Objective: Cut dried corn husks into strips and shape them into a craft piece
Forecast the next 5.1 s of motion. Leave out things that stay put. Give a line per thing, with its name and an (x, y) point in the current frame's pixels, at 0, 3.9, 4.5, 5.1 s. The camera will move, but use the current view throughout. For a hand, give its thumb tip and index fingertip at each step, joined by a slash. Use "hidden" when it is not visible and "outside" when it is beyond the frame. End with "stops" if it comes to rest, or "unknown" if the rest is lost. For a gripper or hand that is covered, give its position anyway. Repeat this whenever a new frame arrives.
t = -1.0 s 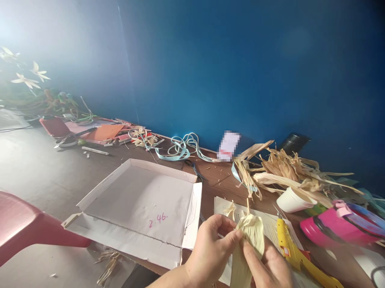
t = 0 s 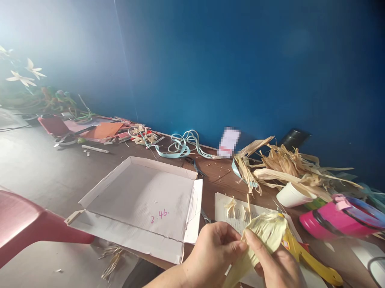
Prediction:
wide pale corn husk: (260, 240) (248, 236) (247, 240) (249, 234)
left hand: (250, 243)/(239, 247) (240, 234)/(236, 236) (238, 237)/(235, 241) (236, 218)/(230, 228)

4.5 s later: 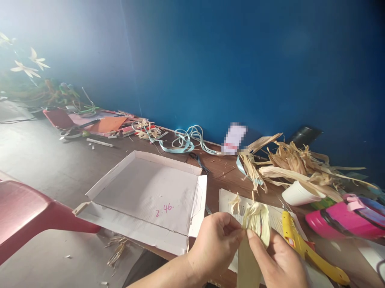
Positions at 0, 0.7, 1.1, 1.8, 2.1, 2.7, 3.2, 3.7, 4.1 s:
wide pale corn husk: (253, 236) (257, 230) (300, 231) (282, 189) (268, 175) (252, 169) stops
narrow corn husk strip: hidden (242, 226) (202, 205) (193, 215) (197, 213) (202, 211) (223, 225) (225, 225) (205, 214)
left hand: (244, 233)/(241, 237) (244, 214)/(236, 224) (210, 210)/(193, 227) (200, 205)/(194, 215) (202, 209)/(197, 217) (208, 208)/(202, 216) (224, 227)/(213, 236) (221, 226)/(213, 236) (204, 215)/(196, 225)
right hand: (246, 231)/(245, 227) (253, 225)/(251, 232) (291, 224)/(292, 232) (277, 173)/(270, 176) (261, 163)/(262, 169) (234, 184)/(228, 184) unknown

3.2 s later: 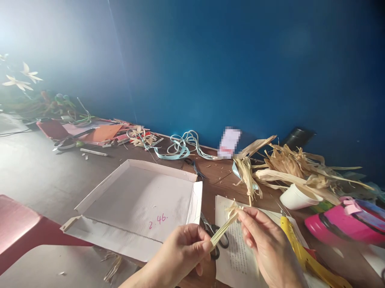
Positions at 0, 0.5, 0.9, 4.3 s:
narrow corn husk strip: (217, 237) (219, 236) (197, 225) (210, 259)
black-handled scissors: (214, 235) (214, 235) (211, 235) (274, 252)
left hand: (216, 239)/(207, 249) (213, 239)/(206, 249) (195, 227)/(189, 238) (211, 257)/(199, 268)

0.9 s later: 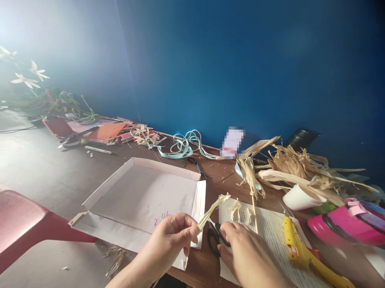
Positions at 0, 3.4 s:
narrow corn husk strip: (203, 222) (216, 255)
black-handled scissors: (215, 232) (279, 250)
left hand: (202, 224)/(194, 235) (217, 253)/(205, 264)
right hand: (230, 242)/(222, 239) (273, 247)/(293, 263)

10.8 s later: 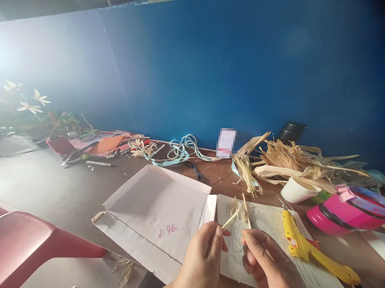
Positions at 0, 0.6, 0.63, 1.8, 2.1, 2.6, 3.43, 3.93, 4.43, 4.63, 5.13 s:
narrow corn husk strip: (226, 225) (229, 228) (228, 228) (231, 245) (231, 247) (231, 245) (228, 243) stops
left hand: (225, 225)/(229, 241) (230, 228)/(232, 242) (230, 229)/(232, 242) (237, 246)/(229, 250) (239, 251)/(231, 249) (236, 249)/(232, 248) (233, 242)/(227, 252) (232, 243)/(227, 253) (230, 238)/(227, 249) (229, 236)/(226, 248) (235, 247)/(229, 251)
right hand: (247, 233)/(242, 237) (243, 235)/(241, 238) (243, 235)/(241, 242) (234, 237)/(232, 246) (233, 235)/(237, 250) (233, 232)/(238, 248) (231, 232)/(235, 238) (229, 235)/(232, 236) (225, 233)/(229, 237) (225, 235)/(228, 237) (229, 238)/(230, 241)

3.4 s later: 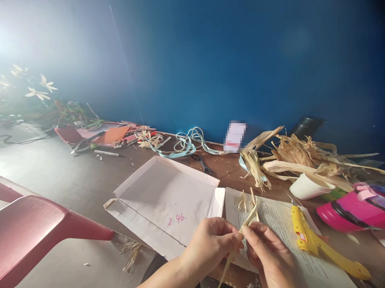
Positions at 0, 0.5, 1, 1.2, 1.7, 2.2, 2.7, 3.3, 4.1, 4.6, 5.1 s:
right hand: (243, 224)/(245, 229) (241, 227)/(243, 227) (238, 225)/(240, 228) (238, 226)/(239, 228) (241, 229)/(240, 232) (253, 228)/(247, 226) (243, 231)/(241, 232) (242, 228)/(241, 233) (241, 231)/(237, 232) (243, 230)/(239, 233) (246, 229)/(242, 229)

